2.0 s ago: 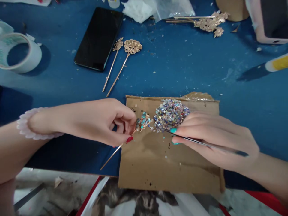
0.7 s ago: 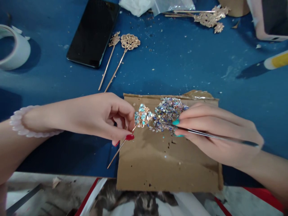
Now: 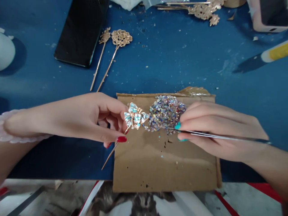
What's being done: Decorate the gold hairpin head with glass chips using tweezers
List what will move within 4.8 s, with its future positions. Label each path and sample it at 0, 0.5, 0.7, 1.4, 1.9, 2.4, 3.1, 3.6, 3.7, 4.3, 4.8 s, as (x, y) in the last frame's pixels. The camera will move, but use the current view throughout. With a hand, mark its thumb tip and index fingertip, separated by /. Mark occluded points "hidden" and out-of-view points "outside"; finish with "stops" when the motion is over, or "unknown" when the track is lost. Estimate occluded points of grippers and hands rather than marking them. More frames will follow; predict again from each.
gold butterfly hairpin with turquoise chips: (134, 118) (136, 119) (136, 119) (138, 118) (138, 118) (139, 118) stops
curved metal tweezers: (215, 136) (207, 148) (206, 147) (208, 150) (211, 151) (211, 151) (209, 151) (210, 153) (208, 153) (208, 151) (209, 150)
left hand: (122, 138)/(122, 139) (122, 139)/(123, 139) (123, 138)/(124, 138) (125, 134)/(125, 136) (126, 136)/(128, 136) (127, 135)/(127, 135) (126, 134)/(128, 134) (123, 132)/(121, 135) (121, 132)/(119, 134) (120, 131)/(116, 139) (116, 132)/(121, 140)
right hand: (176, 133)/(181, 135) (172, 142)/(177, 143) (172, 142)/(177, 142) (173, 139)/(179, 141) (173, 140)/(178, 142) (174, 141)/(180, 142) (175, 138)/(177, 141) (171, 138)/(174, 140) (177, 142)/(180, 146) (173, 139)/(176, 142) (176, 138)/(177, 141)

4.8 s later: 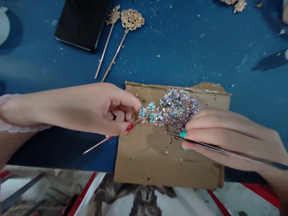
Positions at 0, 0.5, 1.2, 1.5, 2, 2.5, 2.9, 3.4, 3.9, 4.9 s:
gold butterfly hairpin with turquoise chips: (147, 114) (147, 114) (147, 113) (147, 113) (147, 113) (151, 148) (153, 147) (154, 148) (151, 141) (150, 140)
curved metal tweezers: (224, 151) (222, 152) (221, 153) (221, 154) (223, 155) (228, 181) (223, 193) (220, 195) (220, 191) (204, 180)
left hand: (121, 125)/(127, 133) (125, 125)/(128, 131) (127, 124)/(124, 130) (128, 124)/(121, 130) (125, 124)/(123, 130) (118, 156)/(122, 164) (116, 163)/(124, 168) (114, 161)/(125, 172) (118, 156)/(126, 166) (117, 155)/(124, 162)
right hand: (185, 135)/(187, 138) (183, 136)/(185, 140) (182, 144)/(182, 141) (178, 169)/(181, 151) (185, 144)/(185, 145) (193, 173)/(185, 161) (192, 179)/(194, 173) (188, 176)/(193, 170) (183, 170)/(188, 168) (169, 165)/(171, 163)

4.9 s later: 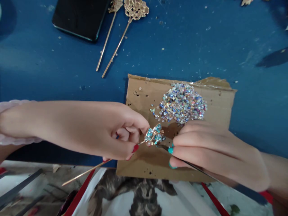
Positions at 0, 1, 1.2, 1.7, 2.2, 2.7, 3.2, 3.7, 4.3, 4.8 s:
gold butterfly hairpin with turquoise chips: (153, 136) (153, 136) (153, 136) (158, 136) (160, 136) (161, 136) (162, 135) stops
curved metal tweezers: (209, 174) (210, 174) (215, 176) (236, 173) (238, 173) (238, 174) (242, 177) (251, 183) stops
left hand: (119, 150)/(127, 157) (124, 148)/(124, 156) (124, 148)/(126, 156) (129, 150)/(138, 161) (135, 152)/(141, 160) (136, 155)/(143, 159) (139, 161)/(141, 155) (134, 169)/(141, 150) (140, 170)/(143, 153) (144, 167)/(147, 152)
right hand: (173, 160)/(175, 158) (172, 153)/(174, 155) (172, 162)/(175, 158) (200, 166)/(193, 158) (198, 160)/(202, 155) (198, 165)/(200, 157) (201, 166)/(202, 159) (209, 168)/(200, 162) (205, 179)/(198, 162) (210, 169)/(199, 162)

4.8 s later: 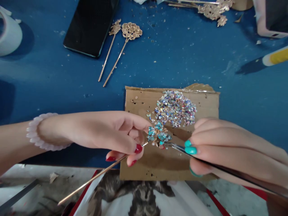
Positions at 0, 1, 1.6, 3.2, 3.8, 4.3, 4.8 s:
curved metal tweezers: (225, 169) (222, 167) (224, 168) hidden (223, 176) (225, 177) hidden
right hand: (195, 162)/(187, 157) (185, 163)/(184, 155) (192, 172)/(187, 153) unknown

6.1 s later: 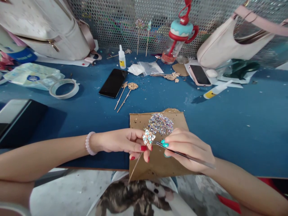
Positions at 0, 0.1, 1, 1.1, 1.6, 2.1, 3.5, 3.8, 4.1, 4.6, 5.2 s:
curved metal tweezers: (184, 155) (184, 155) (183, 149) (182, 148) (185, 147) (186, 153) (184, 152) (183, 151) (184, 151) (186, 150) (183, 149)

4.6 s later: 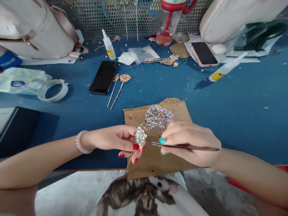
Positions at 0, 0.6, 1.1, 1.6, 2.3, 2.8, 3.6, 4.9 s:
right hand: (160, 149)/(165, 148) (159, 148)/(162, 147) (158, 149)/(162, 146) (158, 147)/(161, 148) (160, 147)/(163, 146) (159, 143)/(163, 144) (159, 147)/(162, 144) (159, 142)/(163, 144)

